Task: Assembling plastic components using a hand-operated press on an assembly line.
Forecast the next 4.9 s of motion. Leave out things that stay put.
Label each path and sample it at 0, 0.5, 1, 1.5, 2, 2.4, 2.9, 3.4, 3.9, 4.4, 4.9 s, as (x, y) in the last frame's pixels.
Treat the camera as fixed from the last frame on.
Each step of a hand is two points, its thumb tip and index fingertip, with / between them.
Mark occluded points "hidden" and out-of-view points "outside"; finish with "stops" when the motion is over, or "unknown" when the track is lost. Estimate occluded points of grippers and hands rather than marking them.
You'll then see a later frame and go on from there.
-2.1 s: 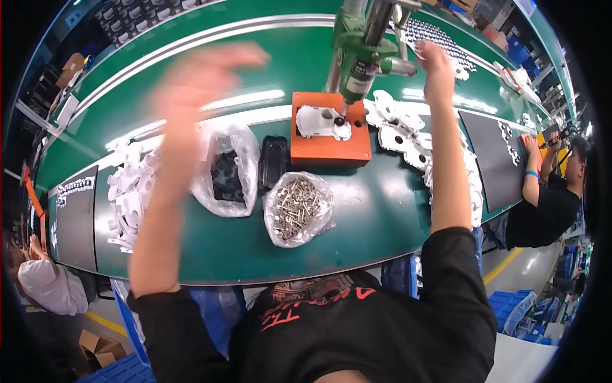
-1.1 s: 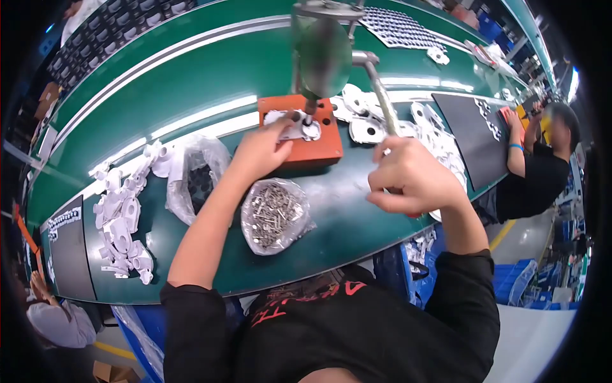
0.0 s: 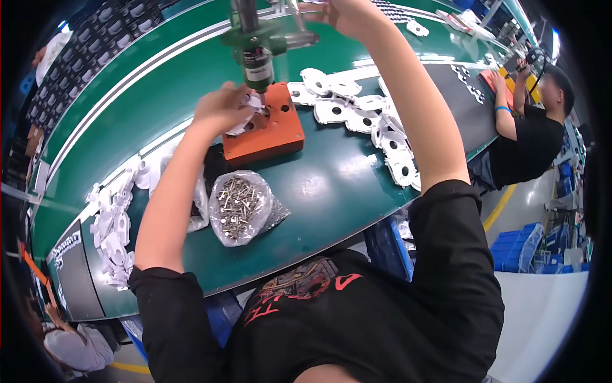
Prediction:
press lever with red grip: (296, 11) (284, 20) stops
white plastic housing assembly: (245, 111) (195, 116) (133, 137) stops
white plastic housing: hidden hidden hidden hidden (111, 197) (185, 258) (204, 253) (210, 218) (213, 127) (254, 115) (251, 118)
white plastic cover plate: hidden hidden (421, 125) (425, 115) (364, 142) (218, 240) (229, 246) (223, 198) hidden hidden hidden
left hand: (250, 111)/(248, 90) (195, 118)/(186, 105) (133, 186)/(125, 178) (133, 202)/(116, 188) (100, 196)/(98, 183) (176, 240)/(186, 221) (173, 234)/(185, 218) (223, 243)/(196, 226) (207, 144)/(202, 135) (250, 133)/(248, 126) (171, 177)/(172, 168)
right hand: outside (416, 125)/(425, 109) (414, 135)/(420, 114) (421, 120)/(429, 103) (370, 162)/(368, 130) (232, 270)/(211, 219) (238, 275)/(222, 224) (219, 223)/(211, 170) (230, 204)/(223, 190) (232, 205)/(227, 195) (234, 207)/(231, 198)

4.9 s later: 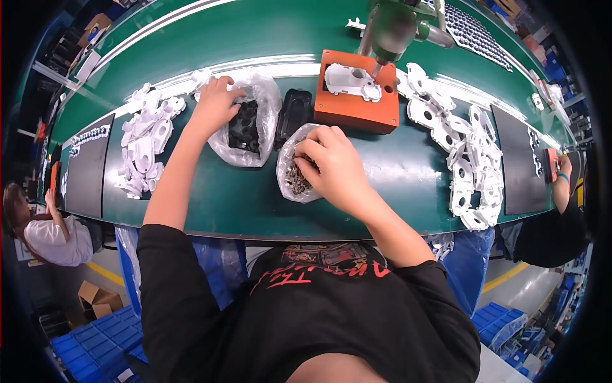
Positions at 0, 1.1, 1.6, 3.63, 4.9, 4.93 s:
press lever with red grip: (441, 13) (441, 13) (441, 13) outside stops
white plastic housing: (352, 81) (352, 81) (352, 81) (337, 79) (320, 42) (317, 37)
small black plastic cap: hidden (361, 67) (364, 81) (357, 81) hidden hidden
metal rivet pin: hidden (362, 139) (396, 121) hidden hidden hidden
left hand: (235, 104)/(240, 96) (355, 61)/(351, 61) (363, 76)/(363, 65) (349, 108)/(352, 84) (289, 40)/(281, 40) (287, 38)/(281, 37)
right hand: (301, 161)/(302, 150) (365, 146)/(365, 138) (402, 122)/(402, 115) unknown

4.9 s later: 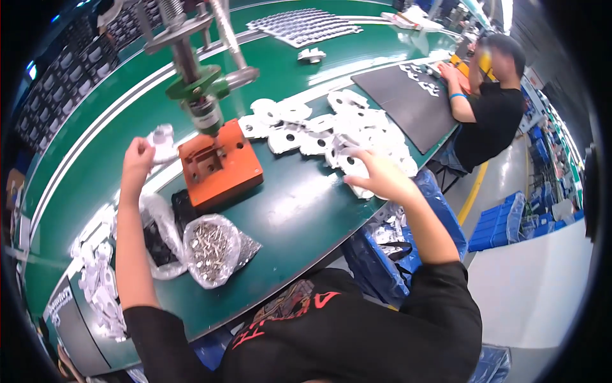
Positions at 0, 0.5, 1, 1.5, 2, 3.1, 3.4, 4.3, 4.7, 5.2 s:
white plastic housing: (163, 145) (245, 93) stops
white plastic housing: hidden (109, 219) (107, 226) (94, 228) (148, 260) (194, 255) (184, 217) (212, 155) (215, 157) (209, 161)
white plastic cover plate: hidden (350, 166) (303, 194) (292, 178) (276, 181) (220, 229) (200, 201) hidden hidden hidden
white plastic cover plate: (350, 163) (331, 186) (279, 215) stops
left hand: (151, 148)/(147, 149) (142, 217)/(139, 210) (116, 225)/(101, 212) (100, 216)/(95, 215) (110, 255)/(137, 224) (231, 248)/(201, 236) (200, 245)/(182, 222) (205, 168)/(205, 165) (209, 171)/(208, 165) (153, 230)/(150, 223)
right hand: (345, 176)/(350, 148) (336, 198)/(325, 181) (314, 202)/(309, 177) (290, 187)/(302, 171) (279, 186)/(283, 161) (231, 266)/(211, 207) (209, 242)/(210, 159) (206, 255)/(198, 244) (207, 257)/(199, 246) (208, 246)/(208, 242)

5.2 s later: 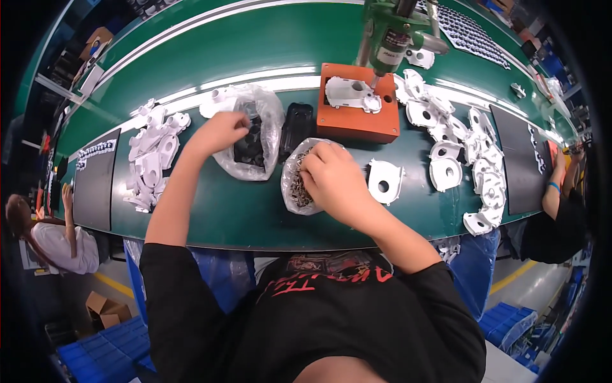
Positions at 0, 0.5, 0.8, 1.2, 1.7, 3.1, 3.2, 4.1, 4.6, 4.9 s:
press lever with red grip: (433, 16) (433, 16) (433, 16) (433, 16) (433, 16) (433, 16) (433, 16) (433, 16) outside (477, 45)
small black plastic cap: hidden hidden hidden (251, 114) (328, 69) (372, 94) stops
metal rivet pin: hidden (312, 153) (306, 136) (332, 144) (381, 144) (373, 87) (375, 87) hidden hidden hidden
left hand: (248, 126)/(248, 119) (252, 131)/(251, 123) (255, 128)/(251, 117) (255, 114)/(254, 110) (322, 71)/(320, 65) (342, 113)/(342, 105) (342, 113)/(343, 105) (346, 113)/(347, 106) (346, 113)/(351, 104) (342, 116)/(345, 106)
right hand: (307, 172)/(310, 167) (315, 160)/(318, 155) (322, 151)/(314, 138) (341, 155)/(332, 143) (385, 146)/(380, 133) (375, 88)/(373, 85) (375, 90)/(373, 87) (423, 90)/(420, 81) unknown

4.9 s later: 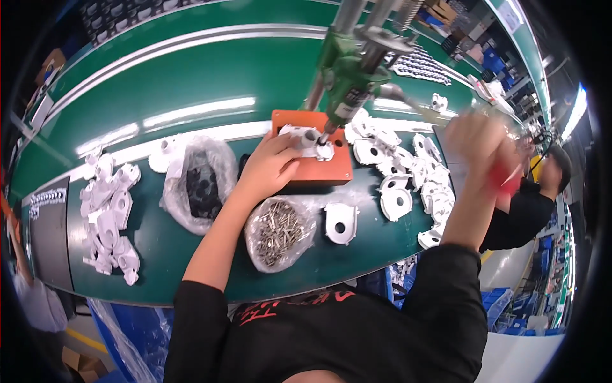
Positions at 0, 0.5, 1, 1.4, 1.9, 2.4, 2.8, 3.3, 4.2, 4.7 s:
press lever with red grip: (428, 113) (466, 119) (374, 58) stops
white plastic housing: (306, 142) (315, 150) (259, 110) (281, 130) stops
white plastic housing: hidden hidden (127, 277) (127, 277) (124, 266) (225, 244) (277, 265) (254, 253) (251, 260) (250, 247)
white plastic cover plate: (396, 204) (396, 204) (396, 204) (389, 190) (400, 196) (379, 223) (347, 267) (293, 283) (284, 284) (264, 253)
left hand: (285, 166)/(287, 155) (289, 143)/(287, 121) (252, 102)/(238, 96) (194, 175)/(178, 154) (126, 268)/(116, 260) (189, 223)/(201, 210) (248, 231)/(277, 216) (254, 236)/(282, 222) (250, 245)/(277, 226) (230, 253)/(239, 241)
right hand: (470, 116)/(467, 111) (455, 76)/(425, 68) (399, 128)/(397, 116) (379, 200)/(390, 178) (381, 195)/(412, 171) (374, 232)/(370, 175) (376, 262)/(347, 201) (303, 307)/(306, 244) (294, 302)/(276, 248) (263, 270)/(257, 213)

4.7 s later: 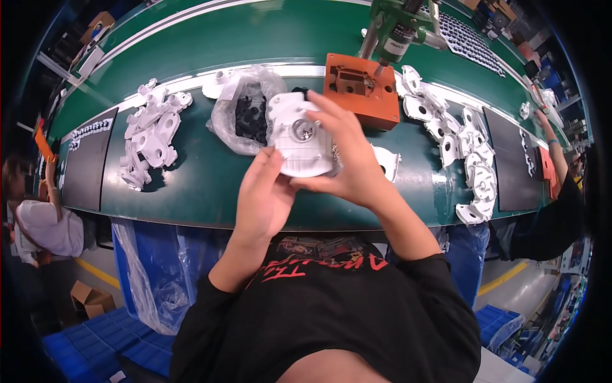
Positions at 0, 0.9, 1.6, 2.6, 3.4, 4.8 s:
white plastic housing: (295, 129) (367, 80) (358, 82) stops
small black plastic cap: hidden hidden hidden (301, 68) (368, 82) (373, 86)
metal rivet pin: hidden hidden hidden (334, 127) (397, 122) (376, 79)
left hand: (271, 150)/(284, 143) (348, 88)/(349, 82) (248, 103)/(248, 97) (296, 66)/(292, 65) (367, 77)/(362, 70) (349, 99)/(350, 89)
right hand: (300, 179)/(309, 109) (312, 149)/(313, 137) (316, 145)/(318, 140) (334, 131)/(337, 126) (400, 129)/(400, 120) (377, 81)/(379, 80)

